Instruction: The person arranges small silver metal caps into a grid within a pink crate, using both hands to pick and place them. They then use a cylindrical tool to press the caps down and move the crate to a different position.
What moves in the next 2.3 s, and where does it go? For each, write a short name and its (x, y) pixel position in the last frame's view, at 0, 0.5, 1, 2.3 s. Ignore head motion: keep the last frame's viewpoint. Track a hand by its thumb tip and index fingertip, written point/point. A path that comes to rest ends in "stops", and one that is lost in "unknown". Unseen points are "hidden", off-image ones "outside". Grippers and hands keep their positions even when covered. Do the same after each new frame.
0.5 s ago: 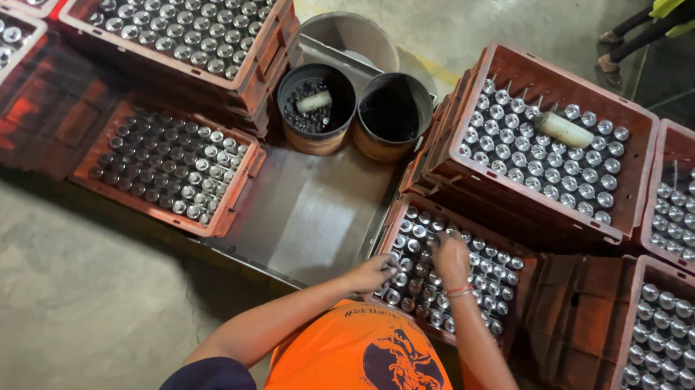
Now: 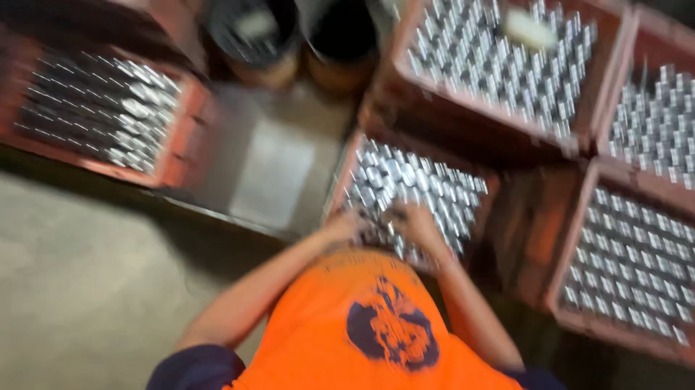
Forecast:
small silver metal cap: (390, 217) (403, 193) hidden hidden
left hand: (377, 223)/(376, 209) (369, 234)/(372, 234) (379, 223)/(376, 232) (376, 231)/(372, 222)
right hand: (389, 218)/(387, 209) (406, 196)/(402, 191) (382, 231)/(381, 214) (375, 234)/(374, 223)

